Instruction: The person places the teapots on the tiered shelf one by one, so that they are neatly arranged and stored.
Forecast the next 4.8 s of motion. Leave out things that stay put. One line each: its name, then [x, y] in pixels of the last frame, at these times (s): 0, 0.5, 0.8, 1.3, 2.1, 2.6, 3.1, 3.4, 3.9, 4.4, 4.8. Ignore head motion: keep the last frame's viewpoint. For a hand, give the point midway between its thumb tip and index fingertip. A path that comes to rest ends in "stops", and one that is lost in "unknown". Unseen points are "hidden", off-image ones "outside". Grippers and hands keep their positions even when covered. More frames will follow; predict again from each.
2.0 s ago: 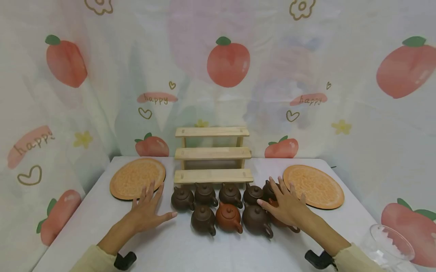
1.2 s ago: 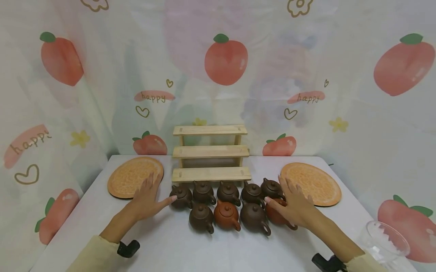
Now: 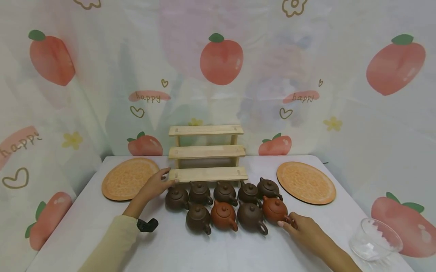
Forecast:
red clay teapot: [274, 209] [274, 209] [275, 210] [275, 209] [268, 178] [255, 150] [243, 130] [238, 124] [234, 123] stops
right hand: [290, 223] [291, 224] [291, 224] [293, 223] [287, 193] [272, 163] [259, 141] [252, 135] [248, 132] [247, 132] [252, 140]

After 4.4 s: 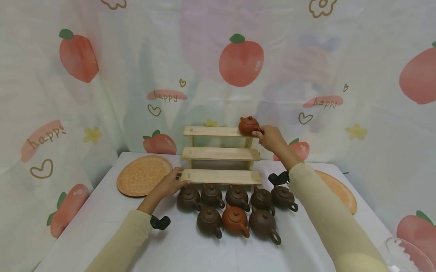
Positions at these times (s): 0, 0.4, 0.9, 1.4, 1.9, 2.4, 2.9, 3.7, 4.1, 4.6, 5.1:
squat dark brown teapot: [282, 196] [282, 196] [282, 196] [282, 196] [282, 196] [283, 196] [283, 193] [272, 177] [260, 169] [242, 154] [230, 134]
right hand: [263, 136] [268, 145] [282, 174] [294, 198] [296, 209] [297, 209] [297, 206] [287, 191] [275, 182] [257, 166] [245, 146]

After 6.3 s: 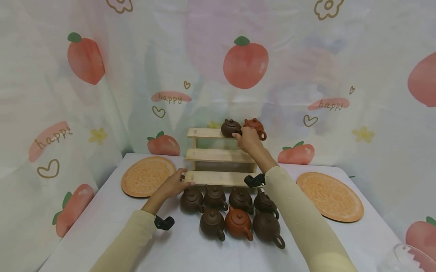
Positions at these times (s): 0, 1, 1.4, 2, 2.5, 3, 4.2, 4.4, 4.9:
dark brown teapot: [264, 202] [264, 202] [264, 202] [264, 202] [266, 202] [269, 200] [235, 161] [226, 148] [214, 129]
right hand: [243, 135] [275, 183] [281, 208] [282, 213] [281, 213] [284, 212] [251, 174] [241, 161] [226, 139]

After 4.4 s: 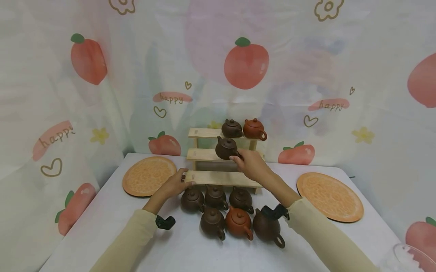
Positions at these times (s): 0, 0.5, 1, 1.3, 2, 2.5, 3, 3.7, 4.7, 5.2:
dark brown teapot: [226, 148] [214, 129] stops
round purple-brown teapot: [266, 226] [266, 226] [266, 226] [266, 226] [266, 226] [266, 226] [266, 226] [266, 224] [270, 221] [270, 208]
right hand: [242, 161] [226, 139] [223, 130] [222, 131] [232, 153] [268, 198] [280, 236] [283, 239] [288, 235] [288, 223]

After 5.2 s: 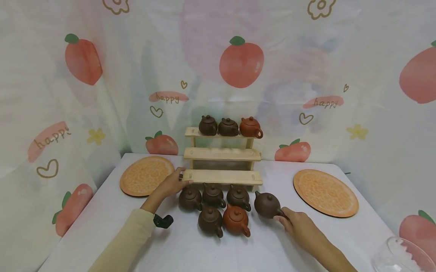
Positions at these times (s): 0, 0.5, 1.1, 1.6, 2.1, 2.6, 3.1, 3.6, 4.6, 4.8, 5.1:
round purple-brown teapot: [267, 205] [262, 183] [257, 157] [252, 149] stops
right hand: [285, 219] [279, 198] [273, 170] [268, 161] [267, 160] [267, 160] [268, 180] [256, 206] stops

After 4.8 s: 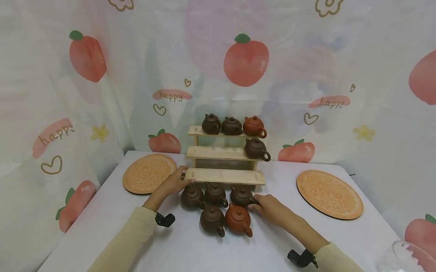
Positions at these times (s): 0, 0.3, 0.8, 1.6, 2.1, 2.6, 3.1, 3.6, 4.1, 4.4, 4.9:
dark brown teapot: [241, 196] [242, 196] [244, 197] [241, 184] [240, 166] [234, 153] [231, 148] stops
right hand: [258, 207] [259, 206] [262, 207] [259, 196] [258, 178] [251, 165] [247, 158] [246, 158] [248, 160] [252, 176] [256, 226]

